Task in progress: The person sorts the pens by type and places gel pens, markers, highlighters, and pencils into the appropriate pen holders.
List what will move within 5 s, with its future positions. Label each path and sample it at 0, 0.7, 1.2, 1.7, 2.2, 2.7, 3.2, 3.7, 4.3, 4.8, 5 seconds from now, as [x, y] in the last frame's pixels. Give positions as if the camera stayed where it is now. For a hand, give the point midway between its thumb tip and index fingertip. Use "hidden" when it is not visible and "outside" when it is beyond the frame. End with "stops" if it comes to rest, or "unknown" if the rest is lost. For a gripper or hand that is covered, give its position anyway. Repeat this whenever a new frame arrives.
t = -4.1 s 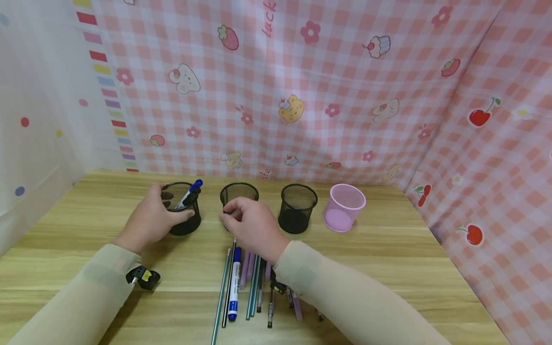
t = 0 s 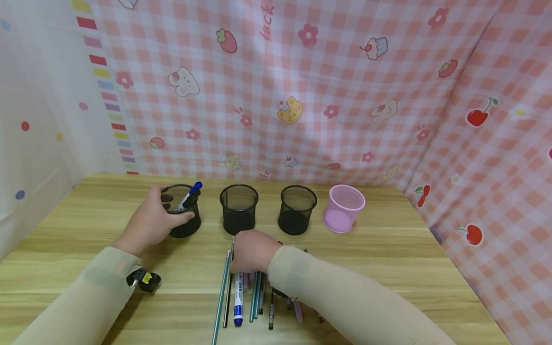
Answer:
white marker with blue cap: [239, 289] [238, 291] [240, 291] [237, 275] [226, 244] [223, 215] [222, 194] [214, 185] [208, 190] [204, 192] [202, 194]
right hand: [240, 263] [238, 264] [236, 260] [232, 241] [234, 213] [238, 194] [240, 181] [234, 176] [224, 180] [219, 183] [218, 184]

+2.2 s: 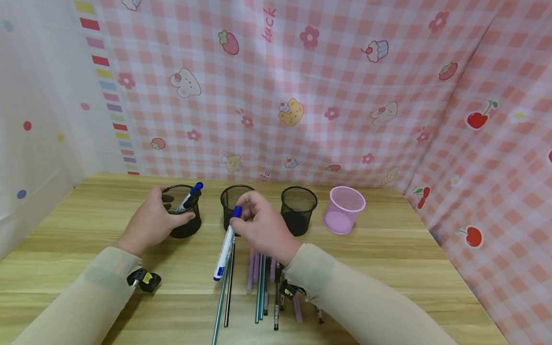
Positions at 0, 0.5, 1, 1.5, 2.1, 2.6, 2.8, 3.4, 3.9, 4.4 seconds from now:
white marker with blue cap: [227, 244] [224, 215] [223, 194] [215, 186] [209, 191] [205, 193] [203, 194] [199, 198] [196, 200] [193, 200]
right hand: [234, 214] [239, 194] [241, 181] [235, 176] [225, 181] [220, 184] [219, 185] [216, 188] [214, 191] [213, 193]

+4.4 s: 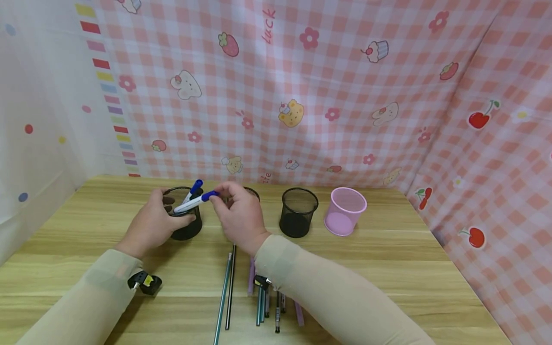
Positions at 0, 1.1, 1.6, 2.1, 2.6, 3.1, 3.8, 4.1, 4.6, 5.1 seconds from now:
white marker with blue cap: [194, 202] [179, 209] stops
left hand: [186, 201] [186, 200] [186, 200] [186, 200] [186, 200] [184, 197] [190, 191] [209, 193] [244, 201] [250, 194]
right hand: [213, 195] [216, 193] [246, 172] [263, 170] [270, 172] [279, 178] [293, 221] [301, 244] [304, 260] [304, 259]

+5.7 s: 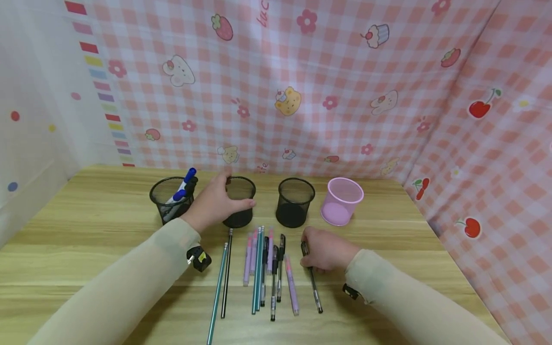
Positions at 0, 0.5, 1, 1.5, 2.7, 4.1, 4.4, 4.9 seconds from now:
black gel pen: [312, 278] [312, 277] [312, 278] [307, 269] [275, 182] [254, 189] [251, 190] [245, 194]
right hand: [299, 250] [299, 250] [299, 250] [298, 239] [291, 171] [268, 177] [262, 179] [254, 184]

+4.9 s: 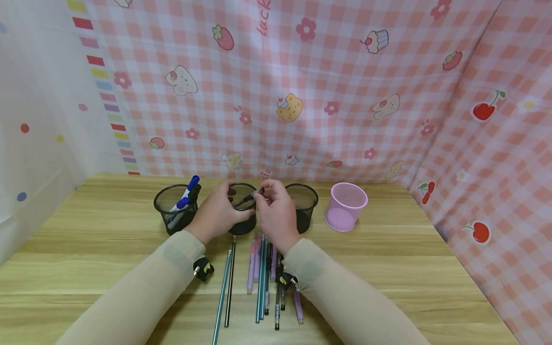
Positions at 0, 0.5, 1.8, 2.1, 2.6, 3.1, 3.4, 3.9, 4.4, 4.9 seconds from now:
black gel pen: [284, 276] [284, 276] [284, 276] [284, 276] [284, 276] [285, 275] [283, 275] [284, 273] [289, 271] [287, 261]
right hand: [256, 189] [252, 194] [269, 193] [273, 212] [283, 248] [284, 247] [283, 250] [281, 246] [279, 244] [281, 230]

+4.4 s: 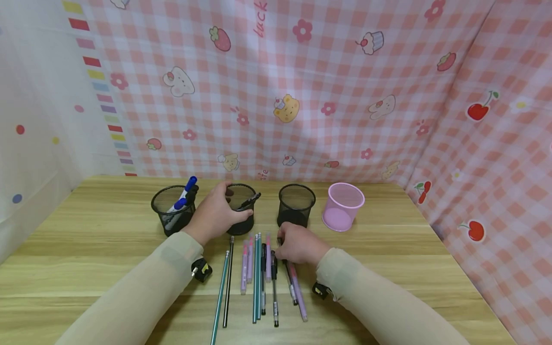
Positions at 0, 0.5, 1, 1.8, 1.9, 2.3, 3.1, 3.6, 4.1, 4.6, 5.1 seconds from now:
black gel pen: [287, 271] [285, 261] [279, 251] [275, 202] [274, 200] [270, 189] [262, 192] [258, 195] [253, 198] [248, 200] [248, 200]
right hand: [277, 245] [278, 230] [280, 221] [291, 187] [291, 184] [289, 178] [278, 182] [272, 186] [268, 188] stops

